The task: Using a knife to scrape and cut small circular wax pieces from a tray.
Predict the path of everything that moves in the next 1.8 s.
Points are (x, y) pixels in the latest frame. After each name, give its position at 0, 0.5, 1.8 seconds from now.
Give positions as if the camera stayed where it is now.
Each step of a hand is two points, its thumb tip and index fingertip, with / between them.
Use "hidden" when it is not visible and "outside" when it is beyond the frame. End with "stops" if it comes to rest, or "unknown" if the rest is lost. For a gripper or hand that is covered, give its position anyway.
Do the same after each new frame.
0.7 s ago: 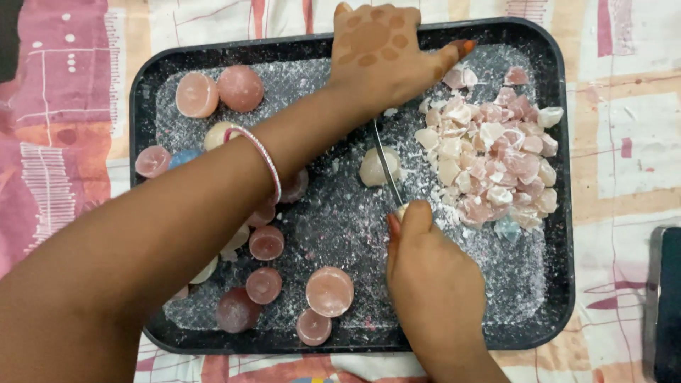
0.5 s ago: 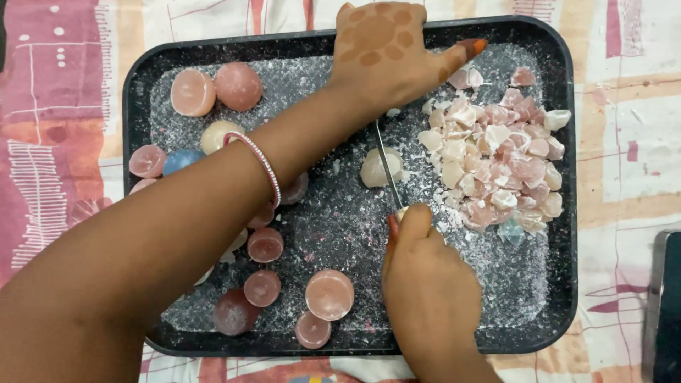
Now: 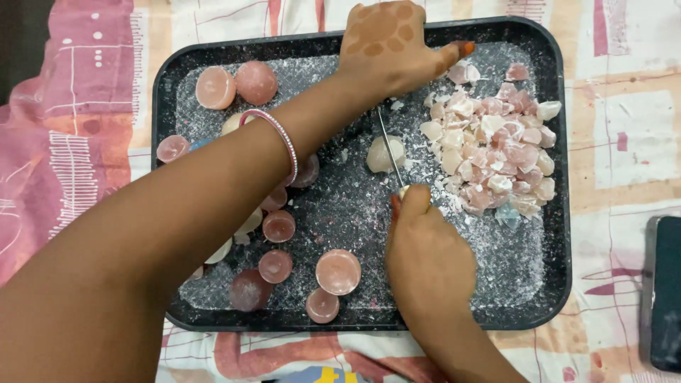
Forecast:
metal knife with a pale handle: (392, 155) (389, 150) (427, 94)
cream-white round wax piece: (385, 154) (385, 154) (408, 110)
left hand: (472, 50)/(413, 31) (462, 36)/(413, 23) (427, 112)/(383, 46)
right hand: (396, 201)/(417, 212) (394, 198)/(416, 208) (418, 167)/(432, 178)

